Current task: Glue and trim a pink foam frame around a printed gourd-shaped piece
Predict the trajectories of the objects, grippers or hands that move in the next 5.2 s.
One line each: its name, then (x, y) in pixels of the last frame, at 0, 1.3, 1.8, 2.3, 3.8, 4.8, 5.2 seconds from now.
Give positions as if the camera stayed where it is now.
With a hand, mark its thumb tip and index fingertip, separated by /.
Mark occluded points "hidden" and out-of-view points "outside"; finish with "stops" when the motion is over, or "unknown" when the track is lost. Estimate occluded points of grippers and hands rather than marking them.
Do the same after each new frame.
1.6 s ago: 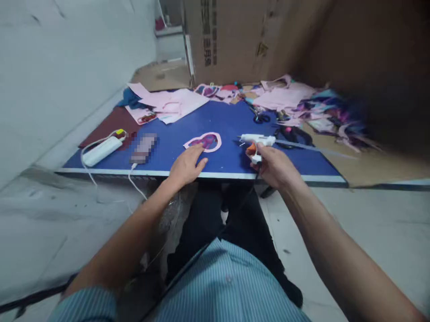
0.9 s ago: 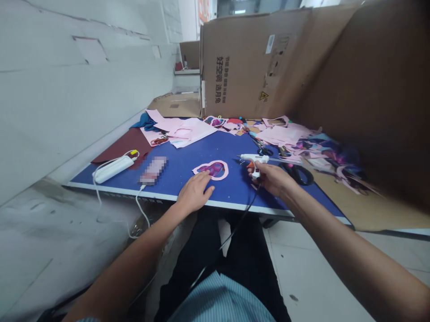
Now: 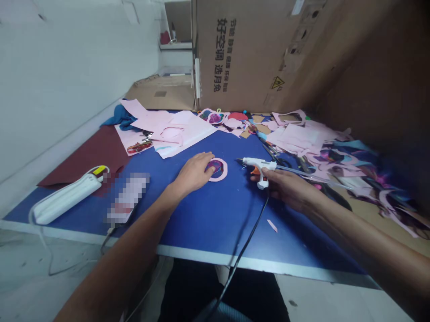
white hot glue gun: (261, 168) (258, 184) (257, 188) stops
left hand: (211, 168)/(215, 158) (203, 168)/(206, 169) (204, 175)/(210, 174) (202, 172)/(209, 175) (203, 172)/(209, 176) (207, 173)/(211, 175) (207, 172)/(211, 175)
right hand: (257, 168)/(251, 172) (253, 173)/(249, 167) (232, 164)/(220, 162) (226, 165)/(218, 169) (224, 171)/(218, 173) (221, 172)/(218, 174) (224, 168)/(220, 168)

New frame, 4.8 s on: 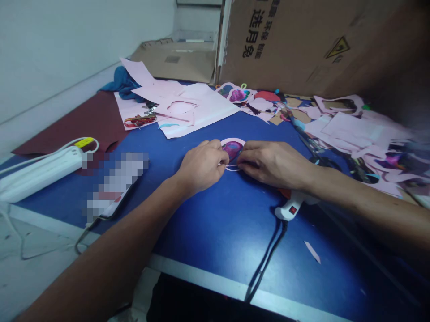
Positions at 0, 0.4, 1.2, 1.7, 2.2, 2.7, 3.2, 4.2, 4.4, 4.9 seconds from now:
white hot glue gun: (296, 198) (296, 198) (313, 189) (313, 197) (281, 176) (262, 173) (260, 173) (264, 174) (268, 173) (272, 174)
right hand: (242, 164)/(236, 166) (249, 160)/(242, 159) (294, 220)/(282, 209) (314, 206)/(300, 208) (273, 184)/(263, 191) (252, 184)/(254, 192) (250, 183)/(256, 193) (254, 185)/(260, 194) (258, 184)/(267, 198) (262, 184)/(273, 198)

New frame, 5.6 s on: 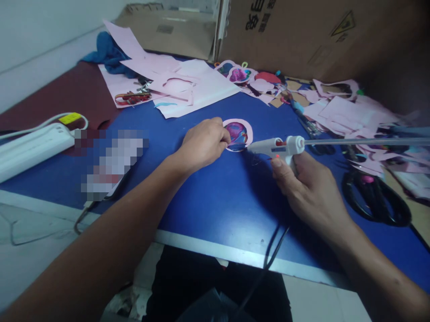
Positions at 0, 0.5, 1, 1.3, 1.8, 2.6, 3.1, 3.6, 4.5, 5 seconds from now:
white hot glue gun: (282, 148) (286, 150) (312, 174) (310, 180) (303, 201) stops
right hand: (271, 157)/(278, 173) (276, 158)/(279, 175) (306, 180)/(294, 183) (309, 189)/(308, 211) (258, 148)/(232, 148) (253, 150)/(231, 150) (251, 150)/(234, 150) (267, 149)/(244, 148) (261, 151)/(242, 150) (264, 149)/(246, 149)

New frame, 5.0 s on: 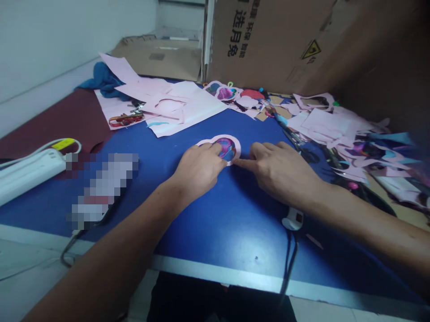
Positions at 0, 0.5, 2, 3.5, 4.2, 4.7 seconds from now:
pink-framed printed gourd-shaped piece: (222, 148) (222, 147) (277, 130) (271, 135) (275, 131) (267, 138)
left hand: (216, 165)/(224, 166) (213, 165)/(228, 164) (275, 123)/(252, 138) (270, 129)/(251, 146) (262, 133)/(250, 145) (262, 131)/(245, 144)
right hand: (253, 163)/(236, 163) (232, 136)/(231, 137) (293, 120)/(285, 137) (291, 128)/(283, 146) (295, 126)/(285, 145) (286, 130)/(280, 150)

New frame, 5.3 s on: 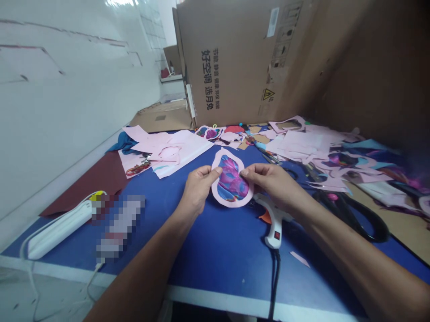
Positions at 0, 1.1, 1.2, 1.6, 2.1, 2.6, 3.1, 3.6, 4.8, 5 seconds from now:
pink-framed printed gourd-shaped piece: (230, 177) (225, 171) (228, 169) (229, 159) (229, 155) (229, 157) (222, 164) (222, 178) stops
left hand: (225, 168)/(219, 177) (219, 161)/(215, 173) (223, 162)/(220, 174) (228, 167)/(226, 175) (228, 169)/(227, 177) (230, 170)/(230, 175) (225, 177)/(224, 180) (210, 177)/(209, 182) (227, 187)/(238, 180) (227, 187)/(238, 184)
right hand: (237, 170)/(248, 182) (237, 172)/(248, 183) (239, 170)/(249, 180) (241, 167)/(250, 178) (243, 163)/(246, 176) (237, 171)/(245, 179) (242, 169)/(246, 171) (250, 168)/(251, 167) stops

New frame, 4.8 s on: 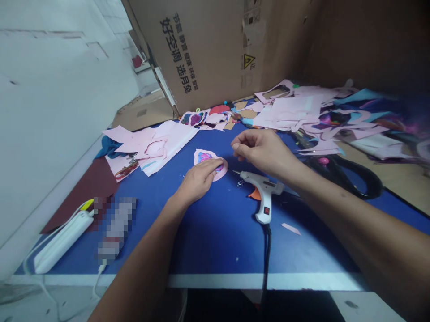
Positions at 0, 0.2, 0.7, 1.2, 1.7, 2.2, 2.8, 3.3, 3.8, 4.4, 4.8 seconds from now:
right hand: (232, 148)/(233, 151) (230, 148)/(233, 151) (240, 152)/(228, 152) (245, 159)/(227, 160) (235, 159)/(226, 163) (235, 161)/(226, 164) (242, 155)/(229, 157) (247, 145)/(237, 144) (246, 147)/(236, 148) (245, 151)/(234, 151) (244, 151)/(233, 153)

